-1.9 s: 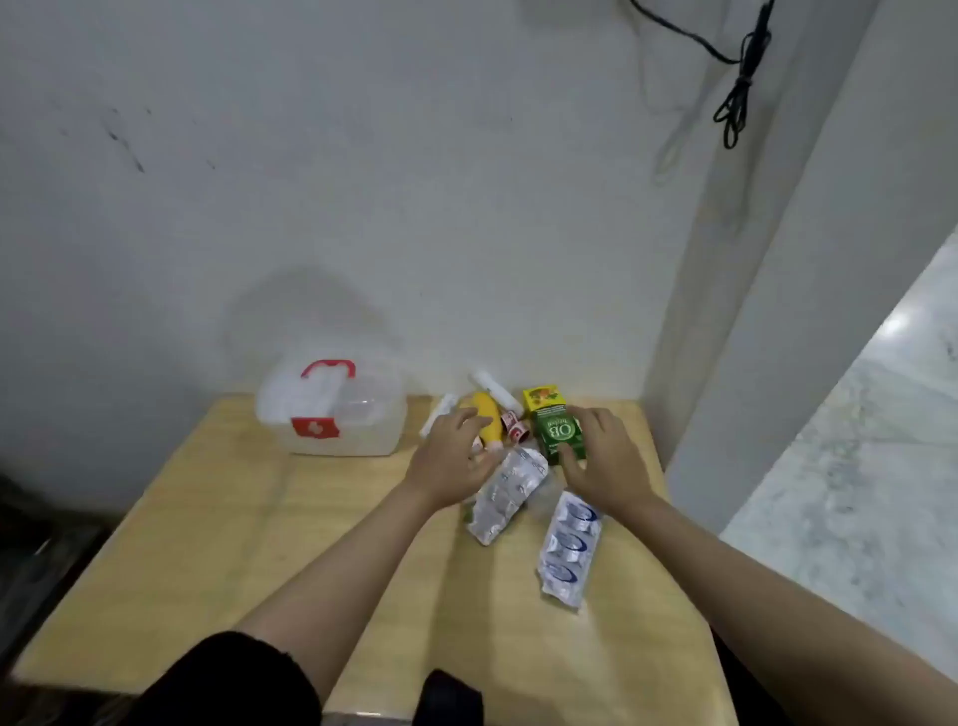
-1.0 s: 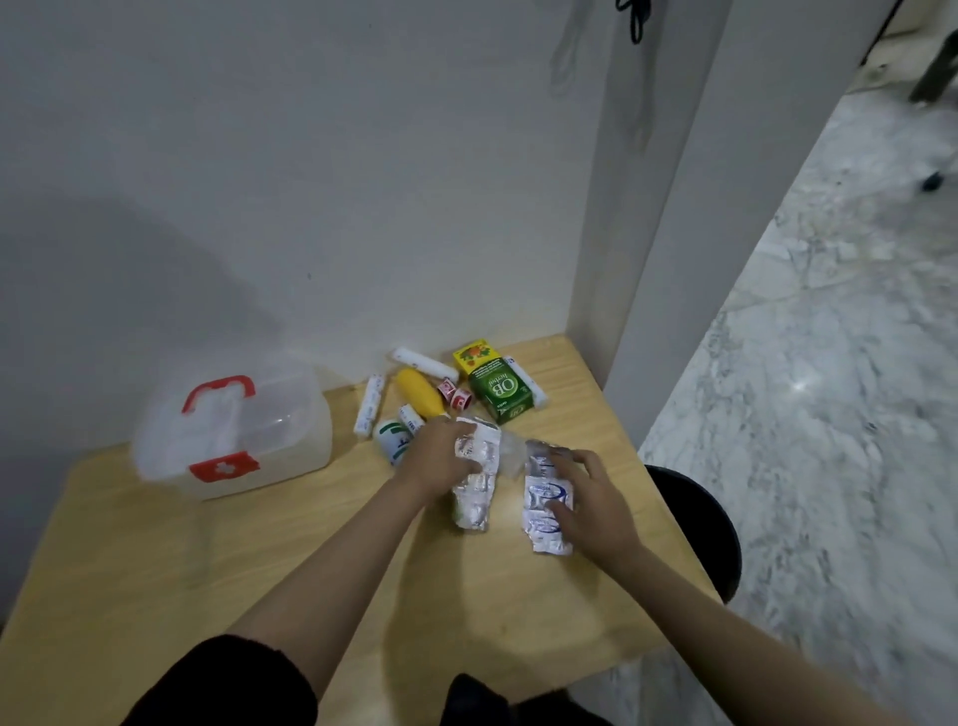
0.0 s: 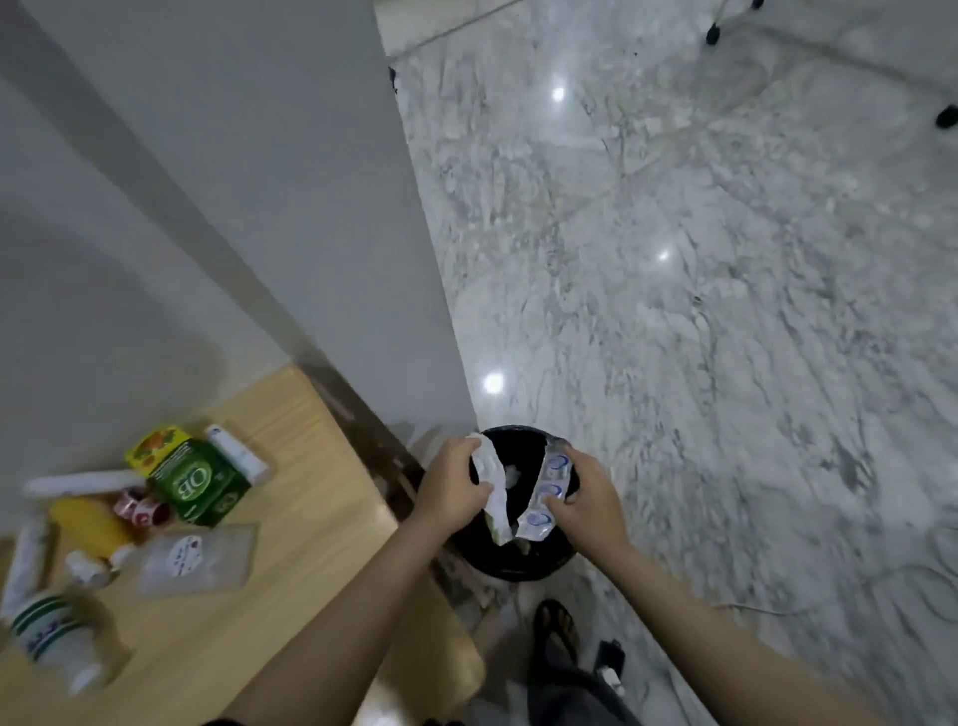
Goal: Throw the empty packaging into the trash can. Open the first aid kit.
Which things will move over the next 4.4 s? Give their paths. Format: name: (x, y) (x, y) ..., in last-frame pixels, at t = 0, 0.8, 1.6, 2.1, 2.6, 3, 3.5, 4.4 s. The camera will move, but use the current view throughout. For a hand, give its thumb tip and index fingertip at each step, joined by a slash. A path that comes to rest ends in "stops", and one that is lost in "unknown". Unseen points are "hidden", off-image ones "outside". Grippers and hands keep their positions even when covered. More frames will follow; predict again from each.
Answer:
left hand: (490, 482)/(480, 441) (512, 492)/(486, 463) outside/(35, 700) outside outside outside outside outside
right hand: (552, 491)/(555, 447) (544, 481)/(546, 474) (178, 647)/(178, 603) outside outside outside outside outside

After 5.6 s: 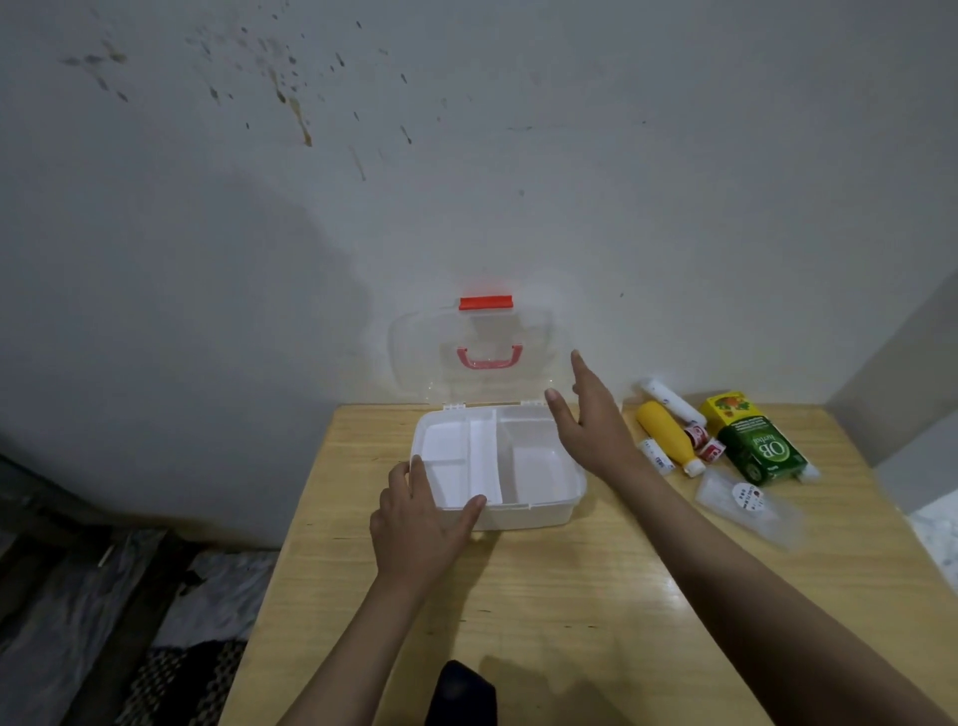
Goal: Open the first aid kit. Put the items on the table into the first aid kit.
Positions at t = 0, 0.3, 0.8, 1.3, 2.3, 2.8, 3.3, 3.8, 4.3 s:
green and yellow medicine box: (751, 439) (751, 439) (742, 429) (687, 402) (531, 417) (518, 441) (507, 450) (519, 458) (519, 458)
right hand: (547, 390)/(574, 350) (582, 418)/(598, 388) (748, 484)/(764, 461) (698, 445)/(713, 412) (561, 427)/(536, 394) (540, 455)/(514, 424) (508, 480)/(512, 445) (570, 441)/(566, 421) (752, 547)/(770, 518)

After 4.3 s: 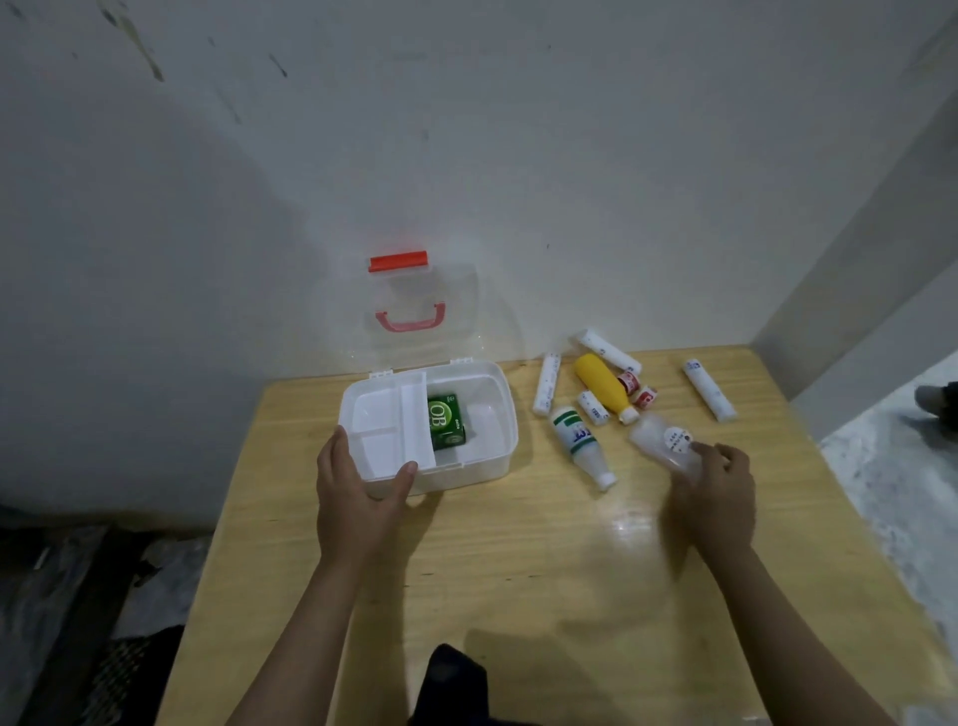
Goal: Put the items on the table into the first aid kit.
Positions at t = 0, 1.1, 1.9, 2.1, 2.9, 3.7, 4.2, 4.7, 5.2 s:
clear plastic case with round sticker: (671, 446) (457, 407) (440, 413) stops
white bottle with green label: (582, 446) (582, 446) (582, 446) (582, 446) (583, 437) (480, 417) (484, 408) stops
white wrapped bandage roll: (608, 352) (608, 352) (608, 352) (608, 352) (608, 352) (608, 352) (608, 352) (603, 348) (571, 349)
right hand: (681, 485)/(697, 456) (477, 420)/(474, 382) (442, 425)/(436, 390) (456, 411)/(447, 380) (594, 469)/(602, 451) (481, 403)/(471, 377) (571, 380)/(572, 367) (623, 363)/(615, 348) (575, 376)/(570, 369)

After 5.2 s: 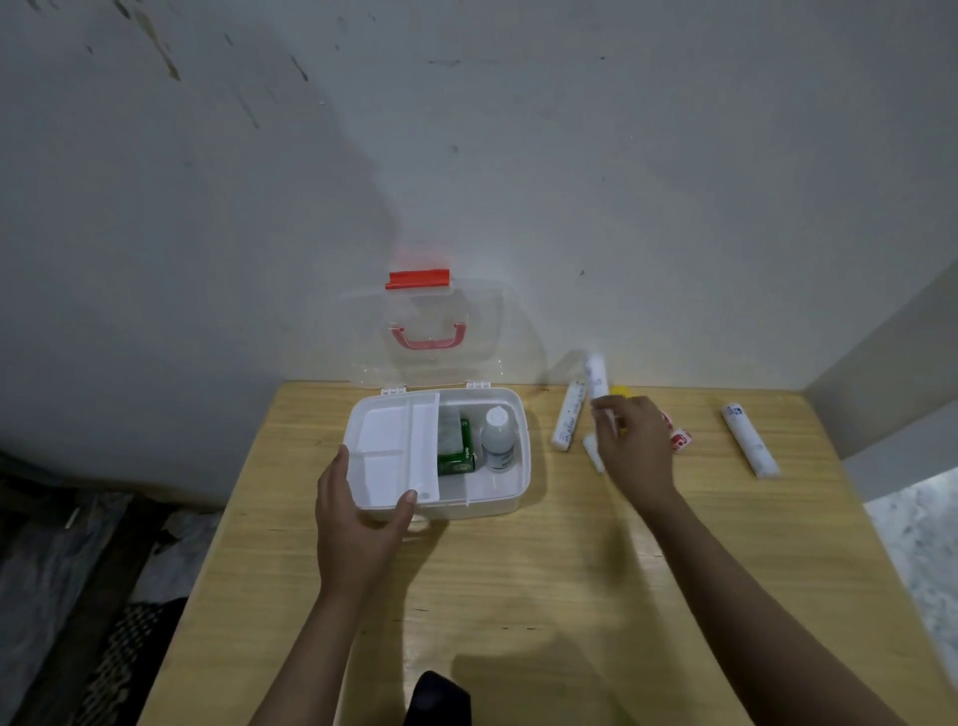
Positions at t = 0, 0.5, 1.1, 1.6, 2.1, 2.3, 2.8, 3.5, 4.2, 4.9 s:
white wrapped bandage roll: (569, 415) (562, 408) (560, 407) (556, 408) (554, 374) (544, 366) (497, 394) (481, 411) stops
white wrapped bandage roll: (599, 385) (584, 402) (577, 400) (573, 399) (572, 370) (560, 359) (515, 383) (497, 390) (501, 395) (505, 400)
right hand: (601, 414)/(596, 405) (544, 433)/(570, 427) (562, 437)/(573, 426) (567, 439)/(574, 422) (579, 400)/(579, 379) (569, 371)/(560, 354) (505, 386)/(505, 383) (497, 400)/(495, 392) (494, 385)/(497, 368) (642, 453)/(652, 434)

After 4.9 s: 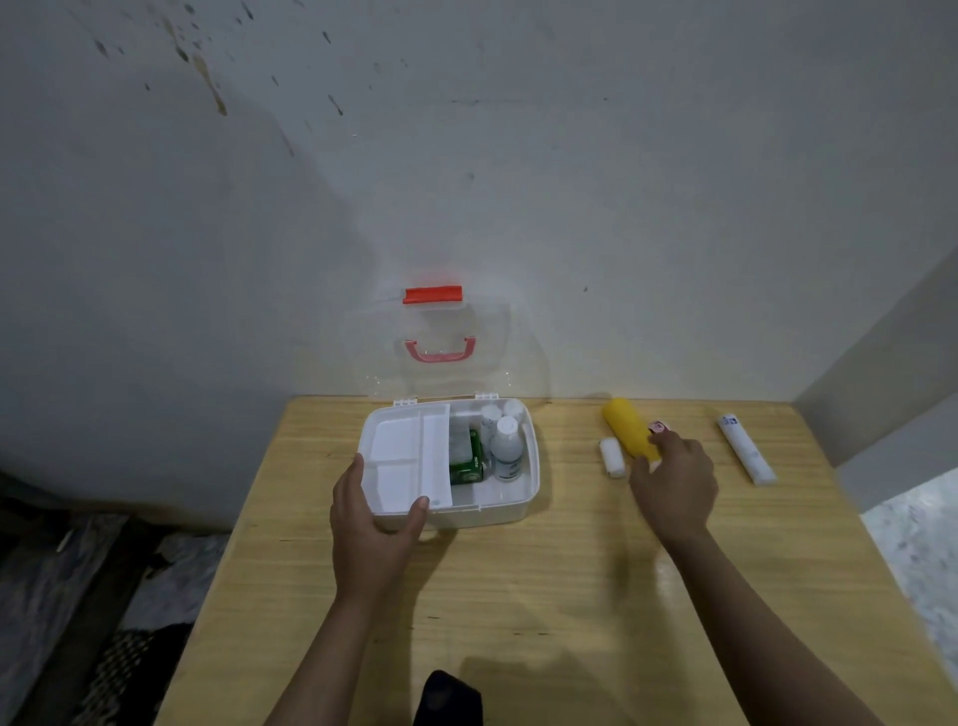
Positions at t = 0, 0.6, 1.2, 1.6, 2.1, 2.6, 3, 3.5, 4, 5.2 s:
yellow bottle with white cap: (630, 430) (654, 410) (497, 480) (483, 485) stops
red and white tape roll: (657, 430) (657, 430) (657, 430) (657, 430) (657, 430) (634, 390) (621, 390) (404, 409) (368, 441) (375, 443)
red and white tape roll: (674, 449) (674, 449) (674, 449) (674, 449) (674, 449) (640, 408) (637, 410) (441, 411) (400, 436) hidden
right hand: (643, 460)/(653, 442) (674, 446)/(680, 439) (514, 465)/(503, 452) (488, 476)/(494, 468) (647, 448)/(690, 426) (629, 409)/(646, 404) (618, 406)/(625, 397) (416, 415)/(423, 394) (388, 443)/(384, 419) (381, 443)/(381, 423)

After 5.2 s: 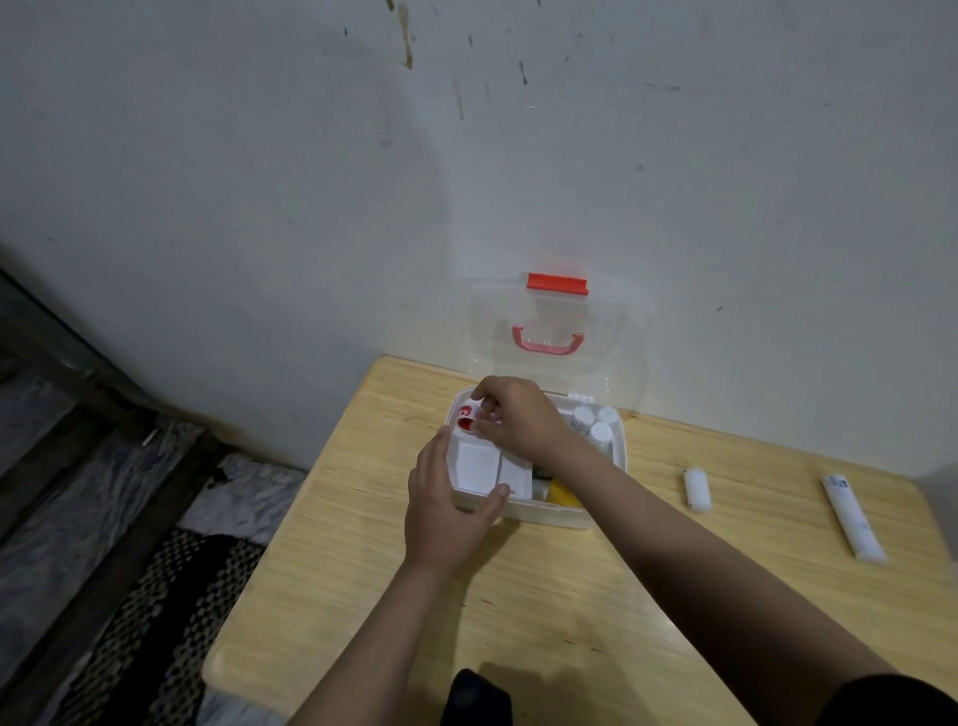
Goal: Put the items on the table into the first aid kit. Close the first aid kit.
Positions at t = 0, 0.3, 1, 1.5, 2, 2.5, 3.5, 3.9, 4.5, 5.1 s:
white bandage roll with blue logo: (853, 516) (853, 516) (853, 516) (853, 516) (822, 500) (520, 439) stops
small white gauze roll: (698, 488) (698, 488) (698, 488) (698, 488) (698, 488) (698, 488) (694, 439) (479, 445) (470, 462) (470, 462)
left hand: (508, 486)/(449, 425) (506, 484)/(448, 426) (507, 484)/(450, 425) (504, 488)/(449, 431) (506, 489)/(449, 427) (507, 489)/(450, 425) (499, 495)/(449, 427) (497, 494)/(450, 430) (499, 496)/(454, 430) (485, 474)/(424, 410)
right hand: (470, 420)/(472, 400) (472, 411)/(476, 410) (497, 406)/(486, 399) (801, 537)/(827, 512) (804, 524)/(826, 508) (521, 453)/(532, 436) (686, 447)/(698, 431) (477, 447)/(475, 429) (637, 318)/(666, 320) (601, 457)/(622, 433)

